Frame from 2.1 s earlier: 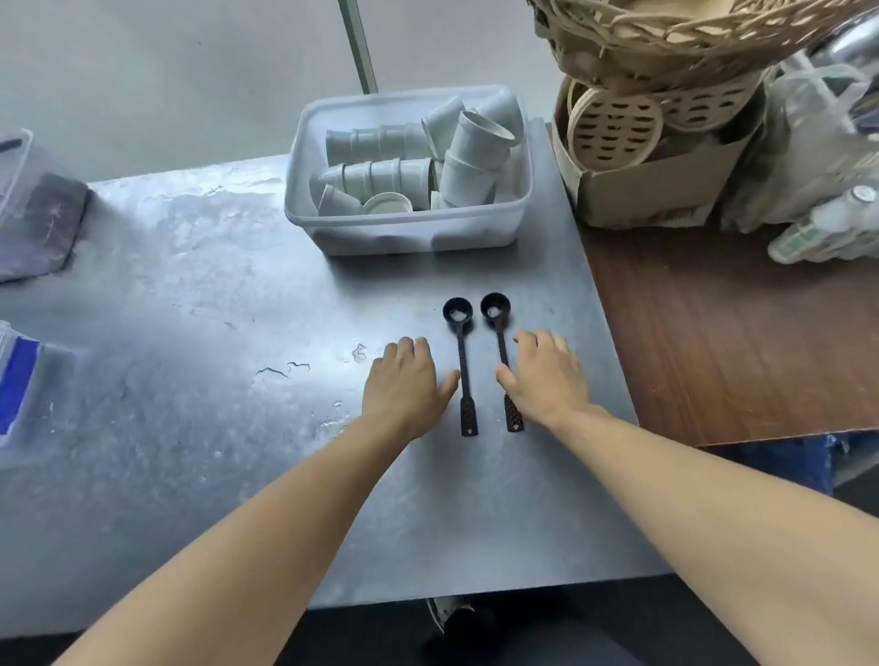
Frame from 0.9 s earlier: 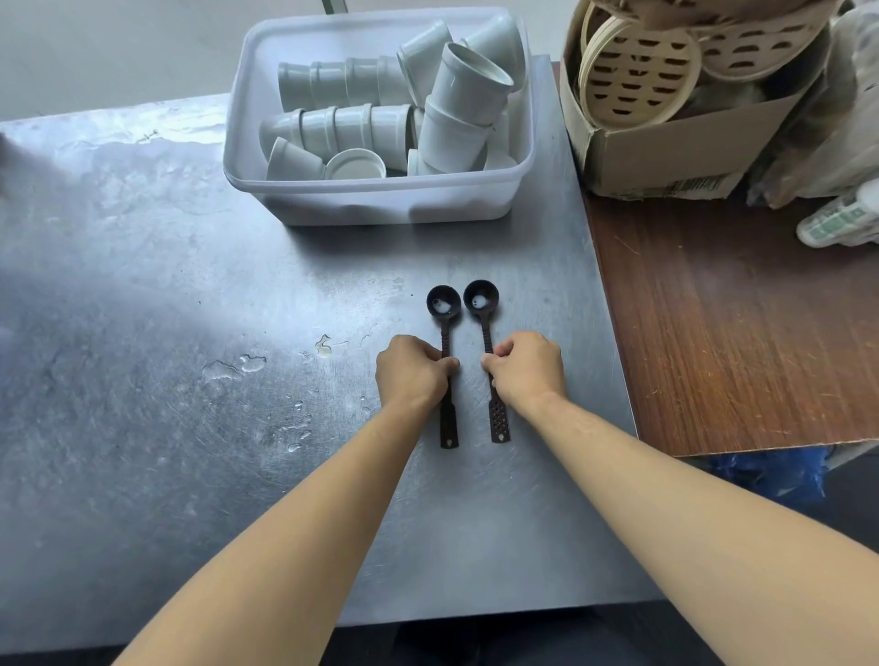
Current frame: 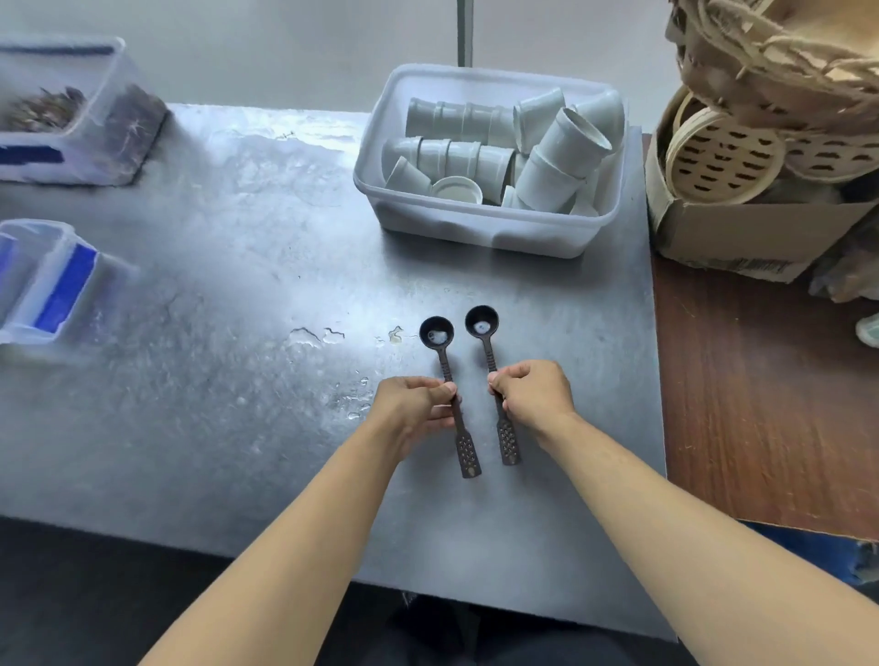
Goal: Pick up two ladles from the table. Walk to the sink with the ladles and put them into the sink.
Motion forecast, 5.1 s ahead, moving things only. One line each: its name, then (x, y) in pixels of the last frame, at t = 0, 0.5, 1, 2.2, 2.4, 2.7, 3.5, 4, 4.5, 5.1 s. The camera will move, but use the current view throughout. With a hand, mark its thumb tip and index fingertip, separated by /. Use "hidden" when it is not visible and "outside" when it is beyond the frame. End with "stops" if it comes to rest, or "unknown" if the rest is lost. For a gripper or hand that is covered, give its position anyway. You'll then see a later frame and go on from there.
dark brown plastic ladle: (452, 394) (232, 499) outside hidden hidden hidden hidden hidden hidden hidden
dark brown plastic ladle: (494, 383) (304, 447) outside outside outside hidden hidden hidden hidden outside
left hand: (450, 394)/(443, 391) (253, 478)/(257, 477) outside outside outside unknown
right hand: (487, 377)/(488, 393) (297, 436)/(301, 444) outside outside outside unknown

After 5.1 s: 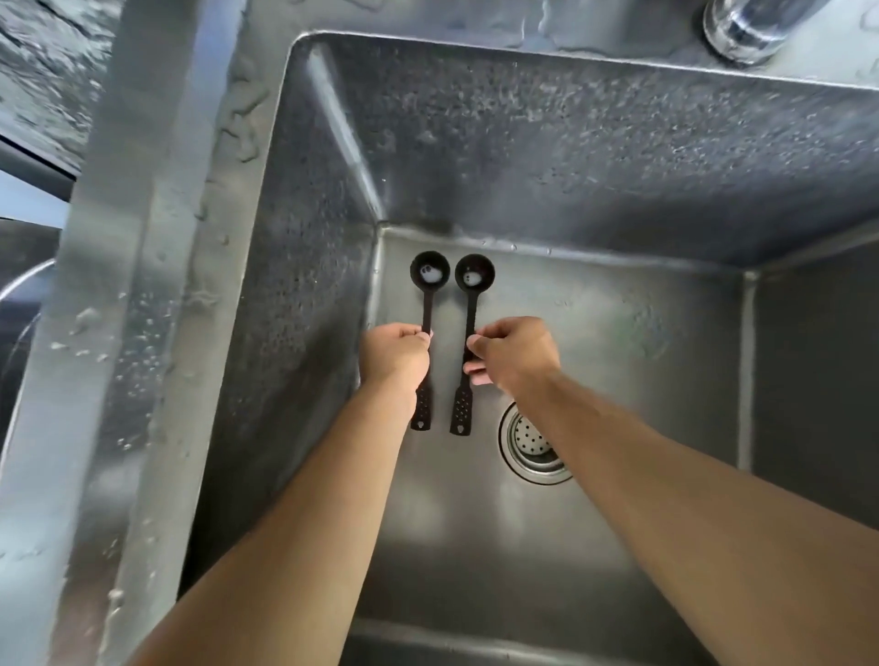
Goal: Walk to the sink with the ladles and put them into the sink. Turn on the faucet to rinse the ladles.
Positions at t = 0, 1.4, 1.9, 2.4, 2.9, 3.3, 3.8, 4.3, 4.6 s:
dark brown plastic ladle: (426, 341) (417, 316) (437, 345) stops
left hand: (421, 335)/(430, 331) (399, 336)/(419, 326) (437, 325)/(411, 308) (516, 373)/(464, 293) (868, 246)/(750, 15) (788, 109)/outside (637, 101)/(658, 1) (624, 138)/(639, 23) (631, 141)/(645, 20)
right hand: (476, 343)/(475, 345) (471, 336)/(462, 348) (477, 321)/(504, 291) (612, 374)/(675, 274) outside outside outside outside outside

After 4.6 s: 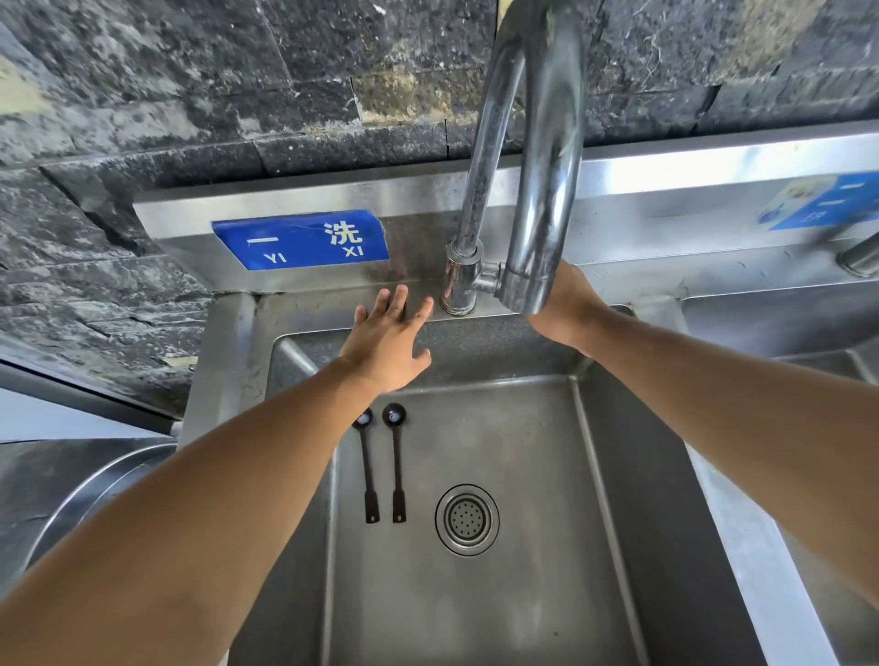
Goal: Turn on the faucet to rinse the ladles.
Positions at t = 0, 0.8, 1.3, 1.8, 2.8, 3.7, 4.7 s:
chrome faucet lever handle: hidden (510, 278) (509, 278) (539, 280) (524, 280) stops
left hand: (428, 349)/(423, 300) (414, 329)/(425, 293) (387, 331)/(426, 294) (415, 339)/(419, 299) (381, 464)/(355, 426) (389, 491)/(385, 485) (414, 477)/(406, 471)
right hand: (526, 290)/(522, 293) (517, 286)/(518, 290) (520, 287)/(519, 293) (511, 294)/(509, 298) (417, 446)/(433, 390) (409, 457)/(410, 457) (412, 462)/(413, 464)

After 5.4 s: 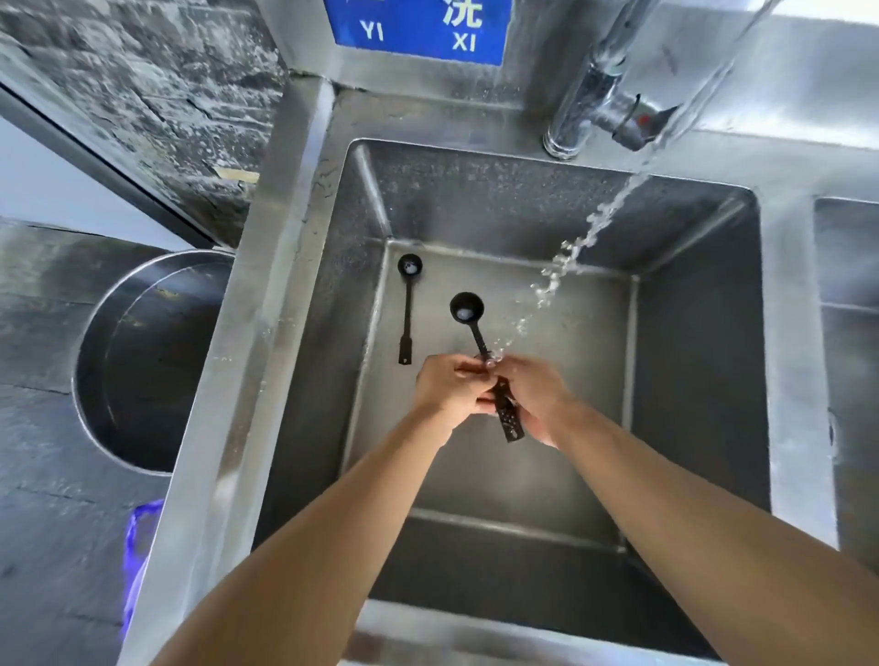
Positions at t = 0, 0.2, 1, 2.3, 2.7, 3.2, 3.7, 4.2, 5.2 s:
dark brown plastic ladle: (488, 365) (493, 386) (517, 399) (505, 417) (513, 411) (507, 411) (508, 390) (501, 344) (466, 330)
left hand: (493, 387)/(492, 379) (495, 398)/(501, 392) (489, 355)/(506, 357) (492, 327)/(495, 345) (486, 341)/(501, 345) (489, 351)/(501, 348) (497, 343)/(504, 344) (469, 305)/(497, 325) (451, 305)/(474, 322)
right hand: (490, 374)/(475, 376) (491, 384)/(471, 383) (523, 407)/(505, 386) (507, 433)/(515, 449) (522, 434)/(506, 456) (511, 406)/(507, 437) (511, 411)/(497, 435) (505, 379)/(499, 385) (486, 355)/(465, 364)

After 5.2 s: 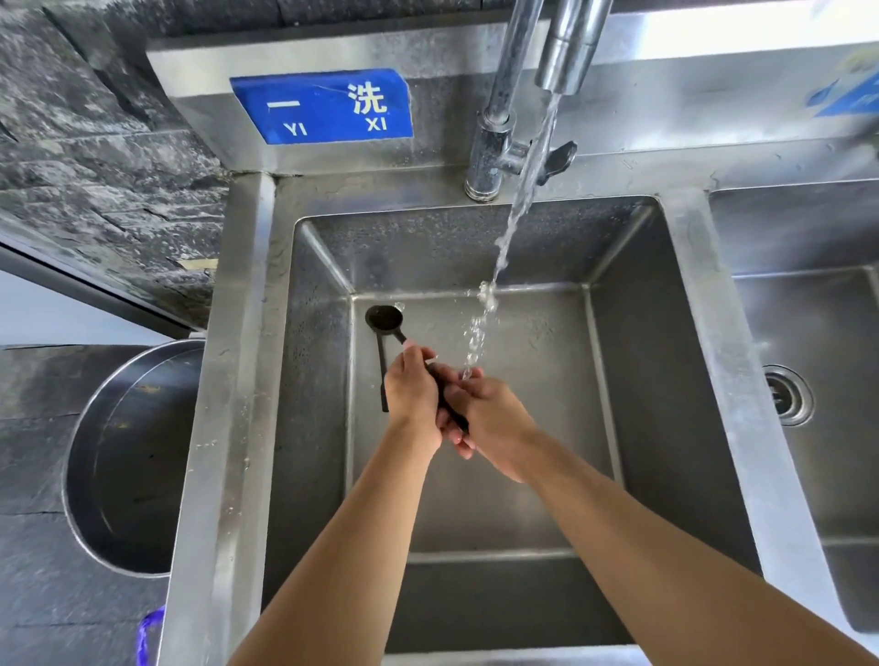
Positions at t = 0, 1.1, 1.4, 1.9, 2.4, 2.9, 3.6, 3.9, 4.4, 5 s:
dark brown plastic ladle: (429, 369) (499, 433) (482, 447) (484, 453) (495, 429) (495, 439) (554, 429) (578, 412) (570, 359) (568, 337)
left hand: (411, 349)/(436, 360) (456, 386)/(471, 384) (466, 404)/(457, 365) (450, 376)/(465, 385) (453, 359)/(476, 368) (453, 367)/(472, 372) (533, 395)/(551, 399) (560, 393)/(577, 394) (564, 359)/(571, 353) (561, 343)/(567, 335)
right hand: (452, 388)/(434, 401) (503, 431)/(501, 465) (483, 442)/(481, 469) (483, 449)/(494, 474) (495, 430)/(488, 456) (499, 443)/(485, 458) (561, 441)/(542, 449) (583, 417)/(563, 406) (582, 374)/(568, 377) (582, 359)/(570, 357)

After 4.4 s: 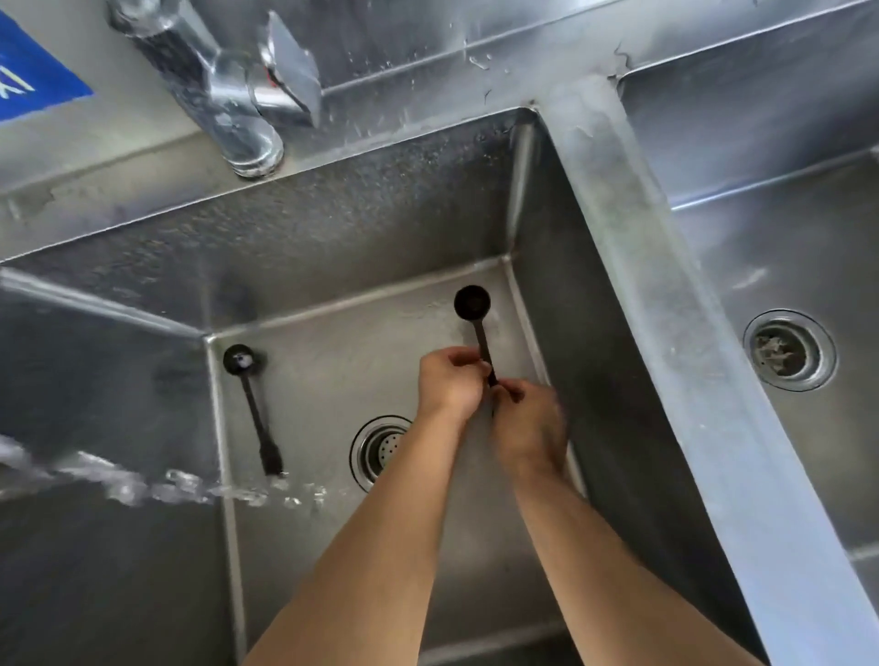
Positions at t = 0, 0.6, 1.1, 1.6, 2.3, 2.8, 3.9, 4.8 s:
dark brown plastic ladle: (255, 411) (255, 411) (255, 411) (255, 411) (255, 411) (255, 411) (255, 444) (296, 457)
dark brown plastic ladle: (489, 367) (490, 332) stops
left hand: (481, 370)/(490, 359) (483, 341)/(490, 329) (475, 335)/(478, 324) (419, 428)/(426, 428) (282, 521)/(298, 517) (246, 472)/(254, 471) (242, 496)/(252, 485) (309, 507)/(308, 503)
right hand: (506, 388)/(491, 393) (510, 360)/(497, 359) (506, 363)/(505, 368) (408, 375)/(410, 368) (281, 495)/(269, 509) (256, 426)/(252, 427) (261, 447)/(262, 440) (292, 460)/(278, 482)

